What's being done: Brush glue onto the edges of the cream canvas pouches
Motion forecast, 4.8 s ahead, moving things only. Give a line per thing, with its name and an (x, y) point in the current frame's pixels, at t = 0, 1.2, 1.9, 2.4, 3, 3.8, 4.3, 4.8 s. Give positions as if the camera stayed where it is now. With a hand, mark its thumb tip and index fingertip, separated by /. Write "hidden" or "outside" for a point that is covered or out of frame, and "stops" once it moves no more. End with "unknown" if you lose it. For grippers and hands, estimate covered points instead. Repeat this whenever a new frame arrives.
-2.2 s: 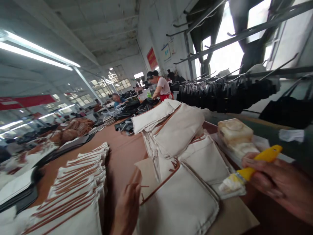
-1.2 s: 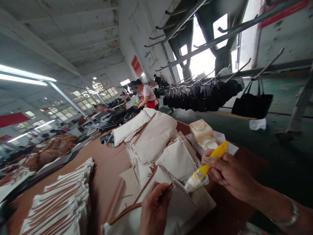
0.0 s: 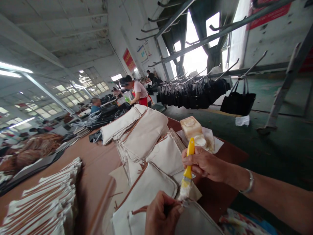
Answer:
yellow-handled glue brush: (188, 169) (215, 143) (206, 135) (212, 145) (187, 159) (186, 169) (189, 173) (195, 174)
cream canvas pouch with brown zipper: (183, 223) (181, 211) (164, 211) (150, 211) (170, 212) (178, 217) (184, 227) (186, 233)
left hand: (180, 205)/(174, 211) (166, 205)/(167, 207) unknown
right hand: (184, 162)/(185, 163) (214, 136)/(216, 141) (202, 136)/(202, 139) (210, 148)/(205, 147) (185, 152)/(188, 158) (183, 159)/(186, 166) (184, 166)/(189, 169) (186, 173)/(192, 176)

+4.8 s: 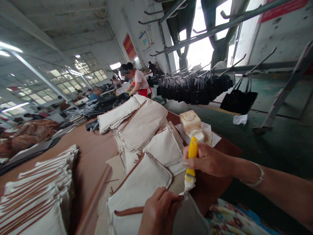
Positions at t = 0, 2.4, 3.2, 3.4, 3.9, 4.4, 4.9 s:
yellow-handled glue brush: (191, 166) (199, 148) (213, 144) (209, 149) (209, 151) (202, 155) (180, 150)
cream canvas pouch with brown zipper: (139, 185) (139, 185) (139, 185) (144, 181) (140, 192) (141, 193) (148, 192)
right hand: (182, 165)/(188, 168) (201, 138)/(208, 154) (213, 137)/(218, 148) (208, 142)/(218, 157) (209, 141)/(212, 151) (201, 146)/(207, 156) (179, 143)/(182, 148)

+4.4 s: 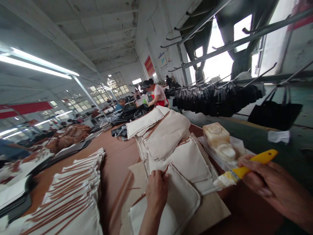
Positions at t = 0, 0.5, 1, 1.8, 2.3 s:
yellow-handled glue brush: (244, 170) (215, 162) (209, 158) (222, 161) (227, 179)
cream canvas pouch with brown zipper: (171, 202) (178, 205) (199, 212) (208, 218) (197, 232)
left hand: (165, 176)/(163, 176) (176, 179)/(176, 179) (193, 189)/(194, 194) (199, 197)/(201, 198) (212, 219)/(209, 218)
right hand: (242, 160)/(250, 173) (214, 154)/(216, 160) (206, 156)/(208, 161) (216, 157)/(218, 162) (219, 178)/(224, 182)

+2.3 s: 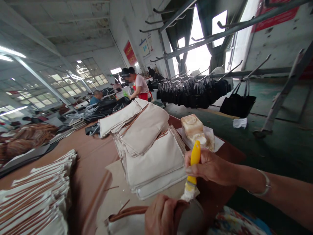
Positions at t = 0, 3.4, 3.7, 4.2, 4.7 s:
yellow-handled glue brush: (193, 170) (226, 135) (208, 159) (201, 161) (207, 164)
cream canvas pouch with brown zipper: (169, 221) (193, 198) (195, 202) (197, 204) (190, 210)
left hand: (182, 206)/(180, 206) (183, 181)/(180, 182) (184, 183)/(181, 186) (186, 186)/(183, 189) (188, 198)/(192, 197)
right hand: (186, 170)/(191, 173) (224, 131)/(224, 136) (206, 152)/(206, 158) (199, 155)/(201, 159) (202, 158)/(206, 163)

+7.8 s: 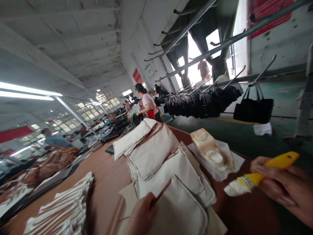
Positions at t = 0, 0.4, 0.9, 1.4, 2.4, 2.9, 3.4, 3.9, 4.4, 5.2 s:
yellow-handled glue brush: (259, 176) (225, 180) (196, 180) (206, 170) (219, 169) (248, 151) (226, 151) (233, 160) (215, 162) (215, 161)
cream canvas pouch with brown zipper: (174, 210) (179, 219) (193, 227) (200, 230) outside (186, 215) (171, 199) (174, 204) (185, 207) (196, 214)
left hand: (154, 208)/(155, 210) (173, 187)/(175, 193) (184, 202)/(186, 204) (190, 209)/(192, 214) (188, 221)/(188, 227) unknown
right hand: (259, 167)/(255, 174) (227, 167)/(228, 175) (192, 173)/(196, 178) (200, 166)/(202, 172) (217, 161)/(219, 163) (243, 146)/(244, 154) (219, 152)/(219, 155) (229, 164)/(226, 164) (212, 155)/(214, 159) (208, 157)/(211, 164)

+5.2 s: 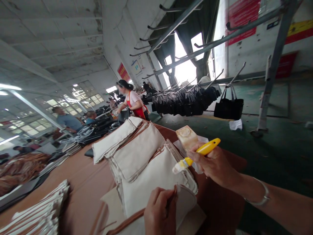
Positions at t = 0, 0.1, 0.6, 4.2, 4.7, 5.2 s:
yellow-handled glue brush: (195, 157) (197, 155) (198, 166) hidden (227, 168) (194, 173)
cream canvas pouch with brown zipper: (176, 210) (178, 212) (170, 221) hidden hidden hidden
cream canvas pouch with brown zipper: (151, 178) (151, 178) (151, 178) (151, 178) (142, 227) outside
left hand: (175, 195)/(176, 196) (176, 199)/(177, 199) (179, 207)/(182, 205) unknown
right hand: (188, 153)/(191, 159) (191, 151)/(194, 157) (190, 162)/(196, 168) unknown

